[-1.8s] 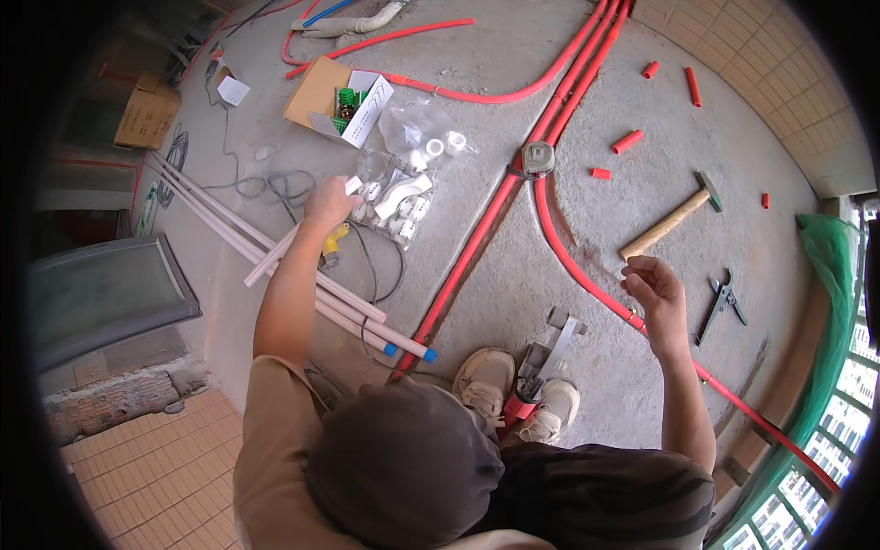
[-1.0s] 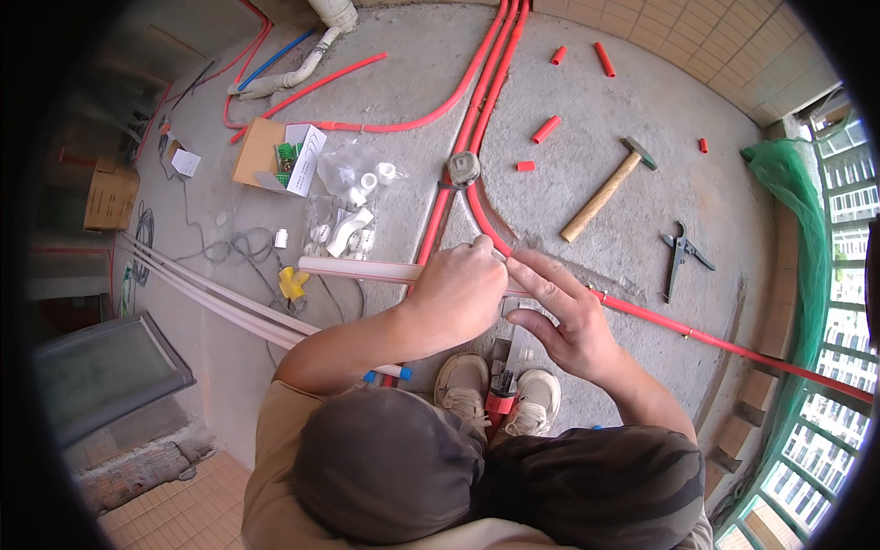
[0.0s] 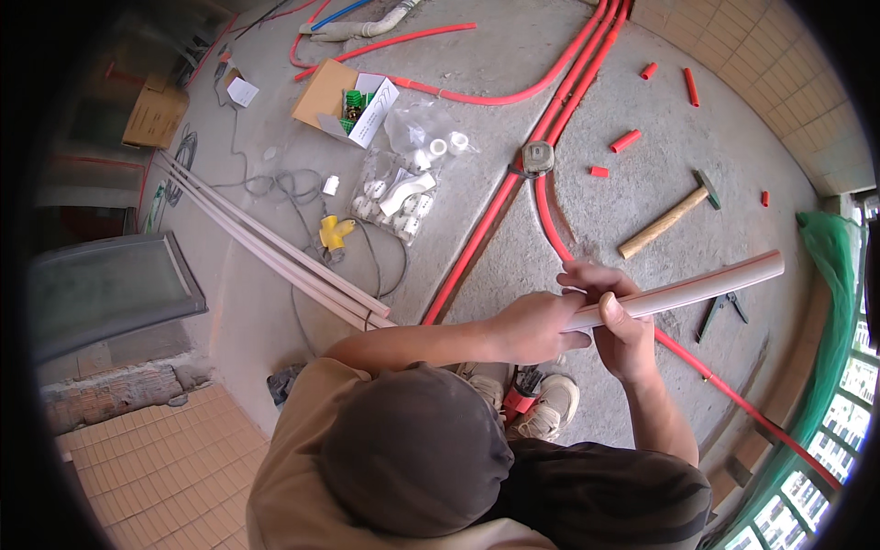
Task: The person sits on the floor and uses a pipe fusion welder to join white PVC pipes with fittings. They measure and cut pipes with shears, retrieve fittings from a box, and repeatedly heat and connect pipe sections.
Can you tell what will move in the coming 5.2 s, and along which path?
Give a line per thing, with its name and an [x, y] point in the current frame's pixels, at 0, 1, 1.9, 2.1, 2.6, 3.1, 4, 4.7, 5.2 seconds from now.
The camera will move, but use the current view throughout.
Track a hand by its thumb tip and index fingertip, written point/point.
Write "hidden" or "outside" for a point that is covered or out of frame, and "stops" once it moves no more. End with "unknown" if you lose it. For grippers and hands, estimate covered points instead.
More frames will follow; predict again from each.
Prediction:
short white pipe with red stripe: [660, 298] [376, 95] [589, 82] [566, 148] [543, 151] [526, 125] [566, 64] [611, 97] [531, 50]
clear plastic bag of elbow fittings: [426, 133] [421, 142] [590, 228] [595, 239] [641, 215] [628, 205] [599, 208] [629, 246] [607, 226]
left hand: [586, 344]/[580, 317] [401, 131]/[391, 128] [567, 195]/[561, 194] [549, 220]/[560, 204] [564, 224]/[573, 195] [563, 213]/[562, 147] [543, 191]/[551, 159] [575, 231]/[568, 228] [547, 187]/[537, 185]
right hand: [612, 301]/[583, 275] [620, 272]/[614, 273] [619, 216]/[622, 198] [614, 237]/[610, 221] [661, 212]/[652, 212] [667, 244]/[681, 202] [633, 253]/[621, 230] [633, 239]/[629, 208] [620, 255]/[633, 223]

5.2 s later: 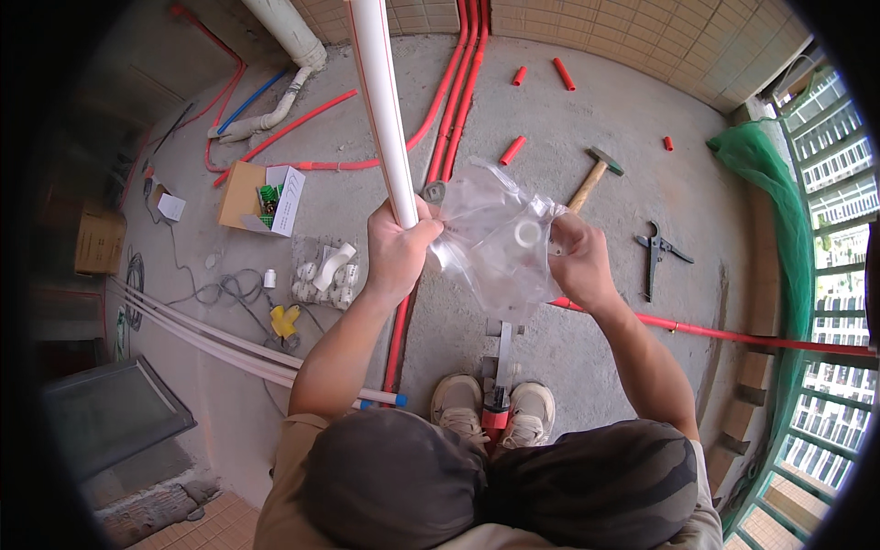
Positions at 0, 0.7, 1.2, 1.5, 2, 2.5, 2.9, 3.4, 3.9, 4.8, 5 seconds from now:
short white pipe with red stripe: [385, 110] [414, 128] [381, 135] [345, 147] [288, 144] [406, 166] [442, 214] [465, 247] [485, 271] [382, 211] [376, 213]
clear plastic bag of elbow fittings: [495, 236] [489, 263] [477, 244] [461, 232] [340, 192] stops
white elbow pipe fitting: hidden hidden hidden [526, 224] [551, 298] [553, 366] [560, 365] [586, 327] [597, 297] [555, 338] [574, 344]
left hand: [438, 223]/[427, 224] [476, 228]/[461, 226] [468, 215]/[451, 218] [426, 211]/[409, 210] [311, 198]/[303, 192] [393, 233]/[381, 238] [416, 261]/[405, 257] [419, 281]/[398, 274] [437, 276]/[426, 273] [369, 191]/[393, 198] [299, 193]/[329, 199]
right hand: [523, 256]/[527, 223] [494, 277]/[494, 246] [501, 261]/[496, 244] [523, 246]/[544, 214] [545, 317]/[543, 266] [531, 412]/[502, 352] [581, 396]/[524, 342] [572, 290]/[563, 319] [595, 256]/[582, 261] [553, 318]/[538, 326] [554, 312]/[544, 312]

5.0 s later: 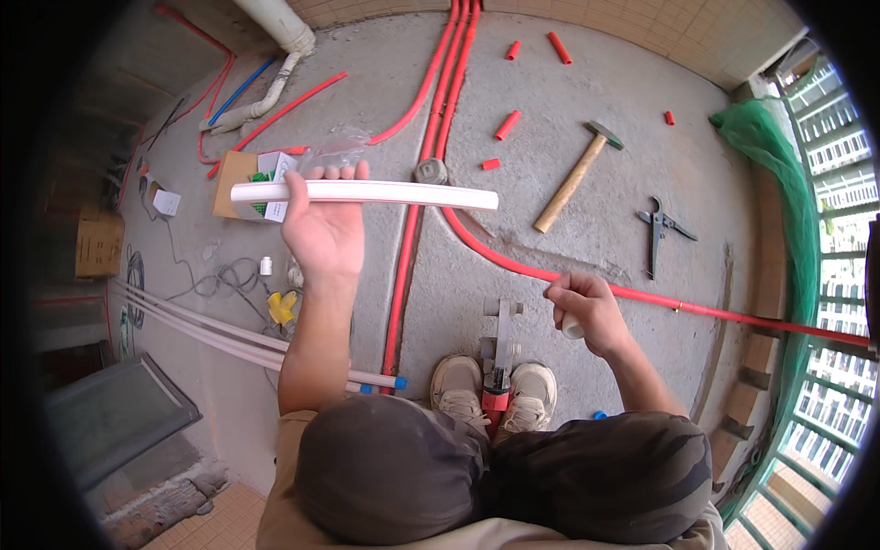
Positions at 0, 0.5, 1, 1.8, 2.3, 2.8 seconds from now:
short white pipe with red stripe: [364, 191] [428, 227] [430, 278] [401, 347] stops
white elbow pipe fitting: [573, 324] [541, 284] [545, 305] [545, 368] [534, 363] [528, 361]
left hand: [284, 174]/[315, 179] [354, 189]/[379, 197] [498, 293]/[498, 259] [438, 357]/[434, 344] [445, 362]/[435, 351] [448, 364]/[430, 358]
right hand: [553, 291]/[543, 291] [521, 258]/[526, 219] [532, 256]/[519, 272] [554, 362]/[541, 349] [539, 357]/[524, 371] [532, 356]/[523, 375]

